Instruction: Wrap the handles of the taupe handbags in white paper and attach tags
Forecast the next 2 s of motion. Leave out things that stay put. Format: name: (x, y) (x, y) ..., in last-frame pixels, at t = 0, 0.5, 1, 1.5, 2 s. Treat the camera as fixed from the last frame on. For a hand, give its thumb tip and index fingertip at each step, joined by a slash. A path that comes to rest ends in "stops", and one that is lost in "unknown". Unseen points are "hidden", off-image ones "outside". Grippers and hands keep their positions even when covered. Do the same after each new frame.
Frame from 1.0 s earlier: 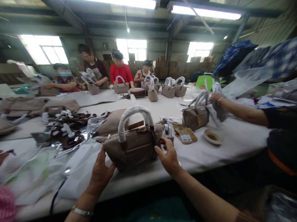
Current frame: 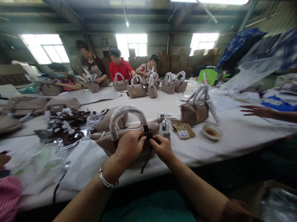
taupe handbag with hanging charm: (128, 141) (128, 143) (131, 142) (131, 143) (132, 145)
left hand: (145, 137)/(144, 138) (148, 144)/(147, 145) (150, 149)/(148, 152) (147, 149)/(149, 146) (154, 151)/(150, 153)
right hand: (150, 140)/(150, 143) (154, 147)/(153, 149) (155, 150)/(152, 149) (154, 150)/(151, 150) (154, 152)/(153, 157)

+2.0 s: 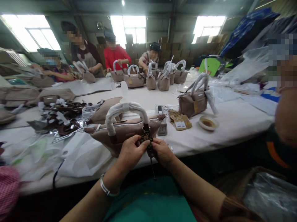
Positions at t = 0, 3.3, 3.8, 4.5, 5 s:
taupe handbag with hanging charm: (126, 135) hidden hidden (126, 129) (126, 131)
white wrapping paper sheet: hidden hidden hidden (198, 161) (152, 164)
right hand: (148, 142)/(147, 146) outside/(263, 216) outside/(289, 218) (194, 135)/(198, 139) (153, 141)/(156, 145)

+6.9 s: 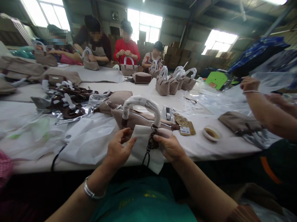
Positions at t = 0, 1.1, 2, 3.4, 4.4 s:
white wrapping paper sheet: (148, 147) (146, 162) (143, 159) (143, 155) (140, 166)
left hand: (136, 138)/(133, 133) (154, 140)/(154, 147) (149, 140)/(149, 148) (147, 143)/(146, 145) (145, 144)/(147, 152)
right hand: (154, 137)/(154, 130) (157, 137)/(152, 135) (152, 137)/(146, 136) (149, 140)/(154, 145) (146, 142)/(147, 148)

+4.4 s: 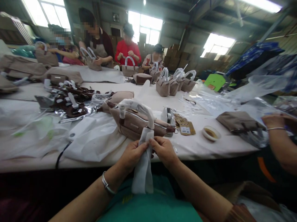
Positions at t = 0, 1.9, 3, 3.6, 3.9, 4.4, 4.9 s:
taupe handbag with hanging charm: (140, 126) (150, 126) (140, 123) stops
white wrapping paper sheet: (144, 162) (147, 150) (144, 156) stops
left hand: (149, 141)/(151, 149) (149, 144)/(149, 143) (148, 139)/(148, 140) (148, 140)/(148, 140) (148, 140)/(147, 140) (150, 140)/(150, 142) (147, 142)/(147, 145)
right hand: (150, 139)/(150, 145) (170, 133)/(172, 135) (147, 133)/(149, 139) (147, 133)/(151, 140) (148, 135)/(152, 139) (153, 139)/(154, 143) (149, 136)/(152, 143)

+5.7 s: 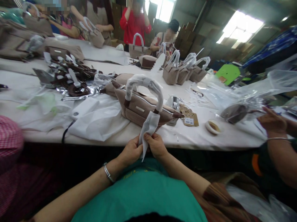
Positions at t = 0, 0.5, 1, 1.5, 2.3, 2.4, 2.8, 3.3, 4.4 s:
left hand: (150, 144)/(149, 143) (142, 142)/(144, 139) (146, 136)/(144, 138) (148, 135)/(143, 137) (144, 135)/(144, 136) (144, 136)/(145, 136) (143, 137)/(144, 141) (142, 137)/(141, 134) (144, 136)/(142, 134)
right hand: (144, 133)/(144, 139) (145, 134)/(143, 137) (172, 126)/(170, 123) (177, 111)/(177, 114) (175, 125)/(174, 127) (170, 130)/(169, 132) (143, 135)/(143, 140) (142, 132)/(145, 139) (150, 138)/(149, 141)

